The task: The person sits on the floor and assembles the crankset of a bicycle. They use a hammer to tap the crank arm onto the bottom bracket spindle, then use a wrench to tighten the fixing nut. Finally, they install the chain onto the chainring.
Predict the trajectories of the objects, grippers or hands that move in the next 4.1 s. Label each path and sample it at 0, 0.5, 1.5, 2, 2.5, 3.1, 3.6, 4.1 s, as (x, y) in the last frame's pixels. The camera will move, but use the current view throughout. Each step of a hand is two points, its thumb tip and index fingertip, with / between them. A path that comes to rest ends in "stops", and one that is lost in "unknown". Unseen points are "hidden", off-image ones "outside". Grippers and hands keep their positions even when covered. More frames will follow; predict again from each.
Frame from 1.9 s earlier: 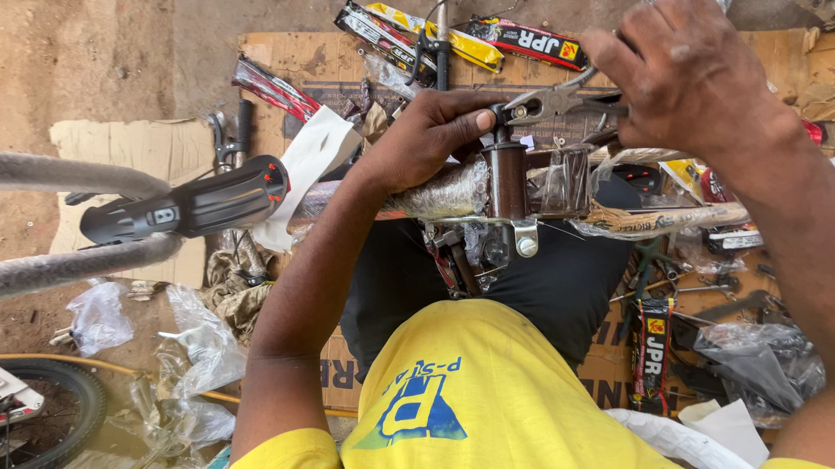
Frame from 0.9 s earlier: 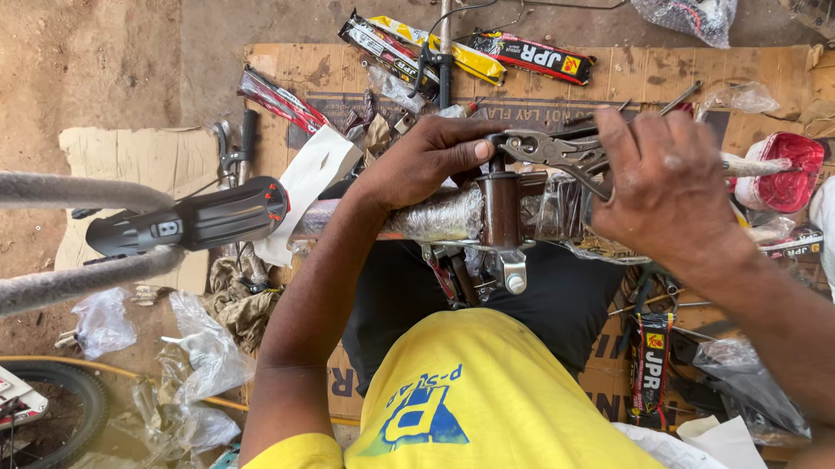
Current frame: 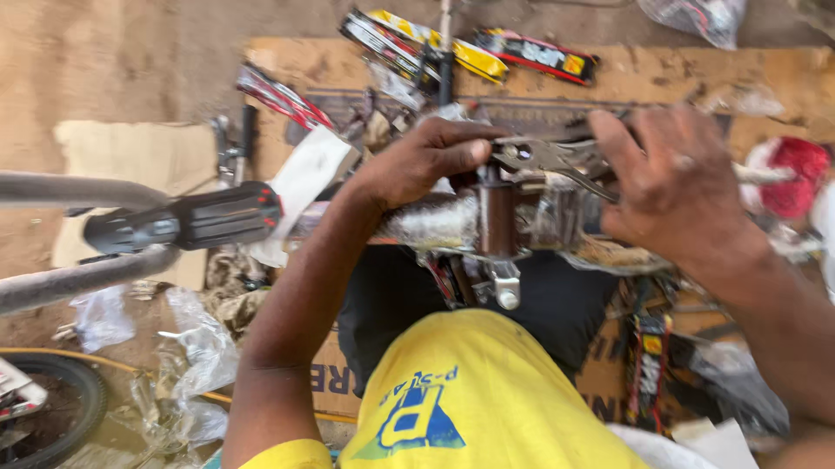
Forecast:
metal locking pliers: (553, 155) (547, 172) (541, 157) (545, 161) (553, 157) (619, 96) (589, 149) (560, 133)
left hand: (488, 151)/(507, 136) (487, 157)/(507, 144) (473, 152)/(495, 134) (484, 152)/(504, 134) (480, 161)/(507, 145) (489, 133)/(515, 140) (492, 129)/(515, 149) (494, 129)/(509, 156)
right hand: (626, 194)/(610, 125) (623, 203)/(608, 137) (618, 190)/(598, 120) (624, 188)/(606, 129) (642, 152)/(629, 134) (611, 156)/(605, 119) (645, 179)/(625, 94) (662, 117)/(595, 65)

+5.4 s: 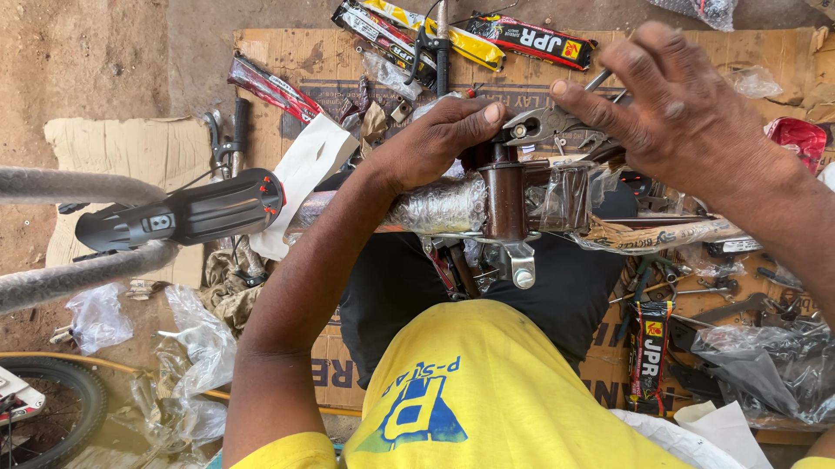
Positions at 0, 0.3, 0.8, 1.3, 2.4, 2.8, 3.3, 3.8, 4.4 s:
metal locking pliers: (561, 115) (561, 120) (565, 138) (569, 122) (567, 128) (565, 132) (564, 126) (575, 116) (576, 125)
left hand: (498, 111)/(518, 134) (501, 116)/(516, 137) (502, 111)/(514, 141) (502, 122)/(527, 137) (510, 133)/(534, 143) (502, 121)/(522, 131) (499, 112)/(505, 139) (512, 120)/(513, 148) (502, 124)/(525, 120)
right hand: (622, 99)/(555, 87) (633, 82)/(581, 66) (616, 165)/(597, 99) (640, 77)/(580, 56) (645, 87)/(626, 63) (625, 140)/(640, 108) (633, 141)/(635, 120) (665, 109)/(650, 77) (649, 129)/(655, 97)

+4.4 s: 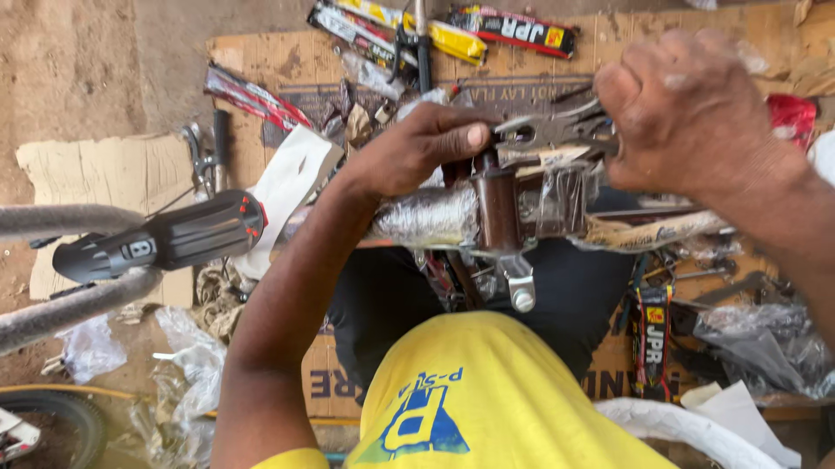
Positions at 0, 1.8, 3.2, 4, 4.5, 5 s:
metal locking pliers: (558, 128) (610, 180) (451, 230) hidden hidden (461, 222)
black chainring with crank arm: hidden (387, 210) (387, 210) (445, 214) (486, 216) (540, 231)
left hand: (483, 134)/(507, 126) (492, 172)/(492, 159) (425, 210)/(423, 204) (449, 222)/(453, 220) (518, 306)/(521, 299) (511, 310)/(516, 303)
right hand: (631, 127)/(634, 96) (596, 187)/(621, 167) (471, 234)/(464, 217) (487, 235)/(485, 228) (507, 224)/(495, 226) (529, 249)/(553, 227)

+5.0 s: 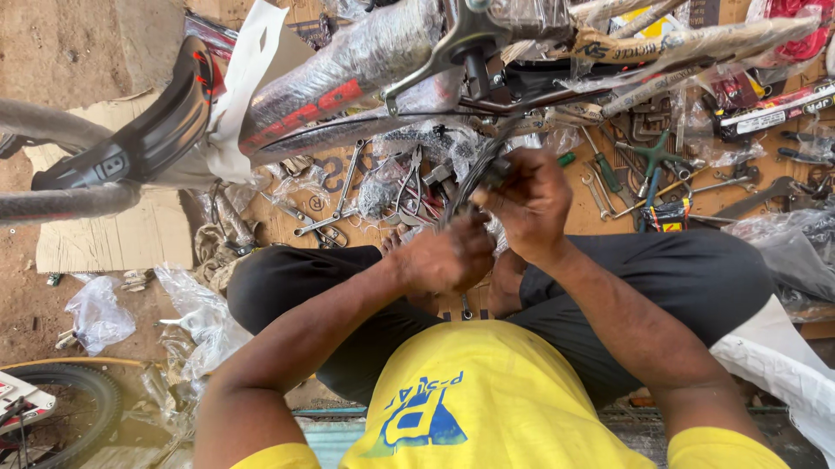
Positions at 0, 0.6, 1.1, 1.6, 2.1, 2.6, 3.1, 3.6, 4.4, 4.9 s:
black chainring with crank arm: (483, 169) (461, 68) (461, 70) (472, 67) (463, 60) (444, 118) (454, 132) (461, 49) (451, 60) (422, 56)
left hand: (476, 267)/(480, 259) (468, 149)/(457, 123) (466, 140)/(458, 105) (469, 137)/(461, 112) (465, 133)/(462, 112) (462, 136)/(453, 116) (473, 194)/(474, 190) (480, 209)/(481, 205) (476, 202)/(486, 187) (453, 154)/(442, 148)
right hand: (477, 193)/(501, 167) (459, 117)/(505, 88) (457, 118)/(490, 98) (465, 120)/(497, 98) (466, 113)/(493, 86) unknown

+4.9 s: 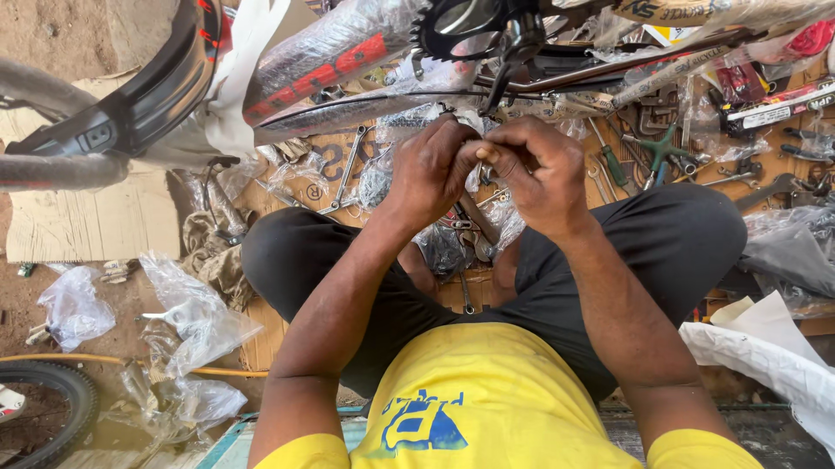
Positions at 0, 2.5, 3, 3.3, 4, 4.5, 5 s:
black chainring with crank arm: (509, 20) (509, 20) (490, 17) (506, 14) (527, 19) (527, 14) (522, 14)
small silver cotter pin: (480, 151) (496, 148) (483, 141) (488, 144) (487, 145) (488, 153) (518, 128)
right hand: (486, 156)/(490, 142) (510, 128)/(498, 122) (507, 128)/(493, 119) (510, 132)/(494, 130) (508, 143)/(493, 148) (506, 145)/(492, 149) (496, 158)/(492, 148)

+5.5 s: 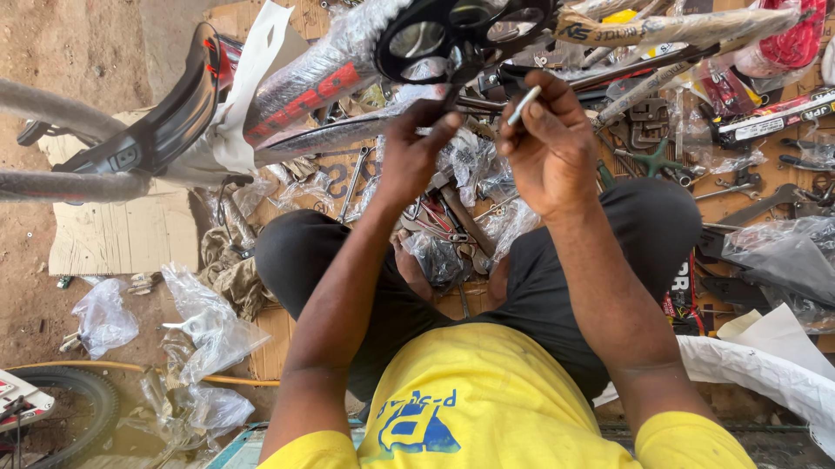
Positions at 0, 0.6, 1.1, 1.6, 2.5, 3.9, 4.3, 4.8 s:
black chainring with crank arm: (463, 29) (456, 48) (527, 43) (510, 37) (480, 27) (461, 34) (436, 26) (436, 40)
hammer with wooden handle: (466, 219) (466, 219) (466, 219) (466, 219) (466, 219) (469, 230) (545, 131) (583, 144)
small silver cotter pin: (523, 106) (509, 81) hidden hidden hidden hidden hidden hidden
left hand: (457, 120)/(455, 115) (329, 89)/(307, 61) (505, 36)/(498, 20) unknown
right hand: (532, 106)/(529, 84) (524, 78)/(531, 54) (510, 78)/(503, 75) (500, 79)/(500, 70) (488, 100)/(483, 88) (468, 259)/(451, 237) (544, 182)/(523, 128) (510, 195)/(515, 146)

